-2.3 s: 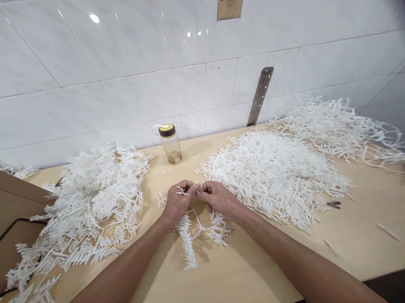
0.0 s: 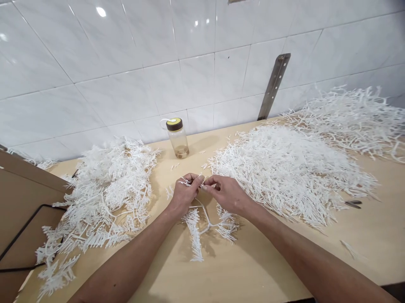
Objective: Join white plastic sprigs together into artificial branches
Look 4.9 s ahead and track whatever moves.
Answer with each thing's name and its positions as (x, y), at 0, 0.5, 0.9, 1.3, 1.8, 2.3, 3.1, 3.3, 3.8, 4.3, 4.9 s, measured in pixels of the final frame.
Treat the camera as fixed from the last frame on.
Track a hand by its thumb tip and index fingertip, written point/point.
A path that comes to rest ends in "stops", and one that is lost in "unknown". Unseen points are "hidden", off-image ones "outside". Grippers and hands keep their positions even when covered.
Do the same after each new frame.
white plastic branch with sprigs: (207, 219) (206, 219) (201, 214) (205, 217) (206, 218) (205, 216) (207, 216) (207, 216) (210, 221) (209, 212) (211, 211)
left hand: (206, 176)/(201, 183) (207, 177)/(202, 184) (198, 170)/(193, 179) (203, 173)/(199, 181) (202, 173)/(199, 181) (203, 175)/(200, 183) (196, 167)/(201, 174) (194, 166)/(203, 173) (205, 173)/(207, 167) (186, 165)/(189, 162) (200, 186)/(203, 190)
right hand: (207, 185)/(207, 188) (206, 186)/(206, 190) (203, 191)/(203, 196) (206, 185)/(206, 183) (200, 186)/(204, 194) (203, 190)/(206, 199) (232, 162)/(231, 159) (214, 174)/(213, 173) (203, 188)/(205, 193) (209, 178)/(216, 184) (212, 175)/(216, 181)

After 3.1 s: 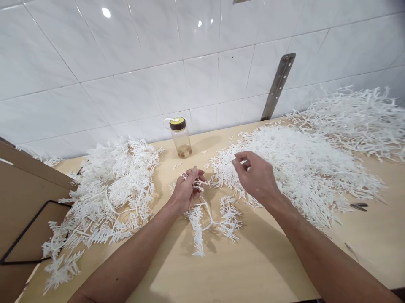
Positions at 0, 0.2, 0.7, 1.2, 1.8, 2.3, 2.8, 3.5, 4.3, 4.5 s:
white plastic branch with sprigs: (209, 215) (209, 215) (212, 220) (212, 211) (213, 210) (207, 204) (204, 190) (209, 186) (208, 205) (193, 195)
left hand: (199, 167)/(203, 174) (197, 165)/(206, 172) (208, 172)/(209, 167) (188, 164)/(191, 162) (202, 185)/(205, 189) (204, 192)/(204, 197) (202, 181)/(200, 186) (203, 194)/(207, 198) (201, 223)/(199, 222) (187, 211)/(187, 209)
right hand: (234, 161)/(234, 159) (217, 173)/(215, 173) (205, 187)/(207, 193) (212, 177)/(218, 184) (214, 175)/(219, 181) (214, 172)/(215, 180) (204, 202)/(207, 208) (215, 184)/(220, 192) (220, 178)/(215, 182) (209, 194)/(202, 196)

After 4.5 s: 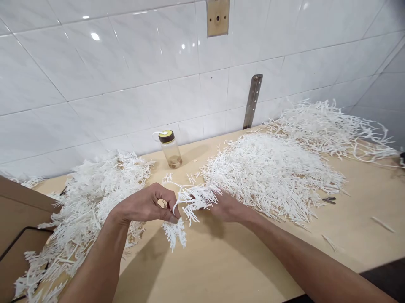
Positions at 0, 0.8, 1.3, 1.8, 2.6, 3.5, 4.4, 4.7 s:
white plastic branch with sprigs: (184, 205) (182, 183) (184, 181) (181, 183) (180, 183) (181, 181) (177, 181) (175, 185)
left hand: (178, 222)/(178, 219) (193, 184)/(189, 188) (199, 189)/(194, 191) (198, 187)/(194, 192) (197, 186)/(192, 196) (200, 186)/(195, 196) (197, 185)/(198, 188) (197, 186)/(195, 192)
right hand: (200, 203)/(194, 206) (207, 176)/(202, 182) (201, 185)/(204, 189) (202, 184)/(204, 188) (203, 185)/(203, 187) (205, 184)/(205, 187) (201, 189)/(200, 192) (201, 190)/(205, 194)

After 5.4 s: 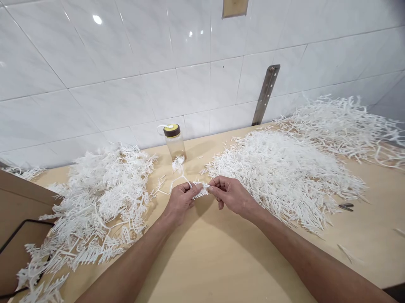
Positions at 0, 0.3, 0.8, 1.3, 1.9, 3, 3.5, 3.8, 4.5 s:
left hand: (204, 184)/(199, 193) (203, 183)/(198, 191) (198, 180)/(193, 187) (206, 188)/(203, 191) (206, 190)/(204, 192) (203, 185)/(198, 194) (204, 184)/(198, 190) (203, 184)/(198, 190) (206, 189)/(203, 195)
right hand: (208, 187)/(210, 191) (208, 188)/(211, 192) (208, 191)/(210, 196) (211, 188)/(207, 192) (212, 190)/(216, 198) (209, 191)/(213, 197) (211, 192)/(214, 197) (210, 189)/(208, 190) (211, 198)/(213, 200)

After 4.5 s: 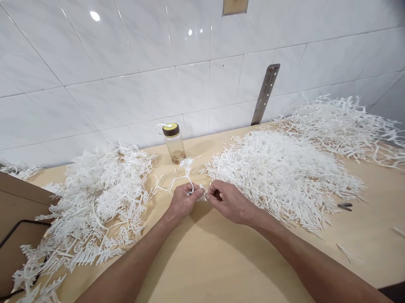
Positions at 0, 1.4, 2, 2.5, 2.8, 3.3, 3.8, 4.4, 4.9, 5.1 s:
white plastic branch with sprigs: (187, 178) (180, 174) (183, 176) (183, 177) (191, 183) (194, 183) (191, 182) (196, 182) stops
left hand: (206, 189)/(202, 195) (198, 182)/(194, 189) (199, 186)/(196, 191) (199, 187)/(197, 190) (207, 195)/(206, 197) (210, 195)/(209, 198) (208, 192)/(205, 197) (206, 198)/(206, 202) (208, 193)/(208, 198) (212, 196)/(210, 201)
right hand: (210, 198)/(212, 200) (206, 205)/(210, 209) (210, 200)/(213, 204) (248, 161)/(247, 156) (225, 174)/(220, 175) (213, 189)/(217, 195) (211, 192)/(213, 197) (212, 200)/(214, 206) (222, 180)/(219, 178) (213, 188)/(208, 189)

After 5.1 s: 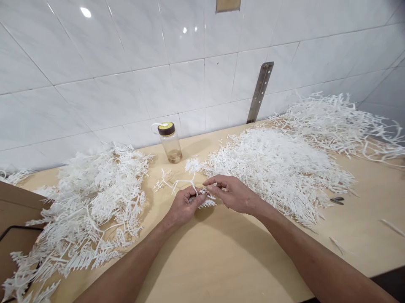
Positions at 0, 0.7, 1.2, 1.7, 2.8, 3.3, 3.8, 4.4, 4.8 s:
right hand: (210, 187)/(205, 188) (209, 191)/(212, 196) (211, 187)/(215, 193) (209, 193)/(210, 198) (209, 195)/(213, 201) (211, 195)/(216, 200) (210, 194)/(213, 198) (211, 197)/(210, 200) (213, 188)/(211, 192)

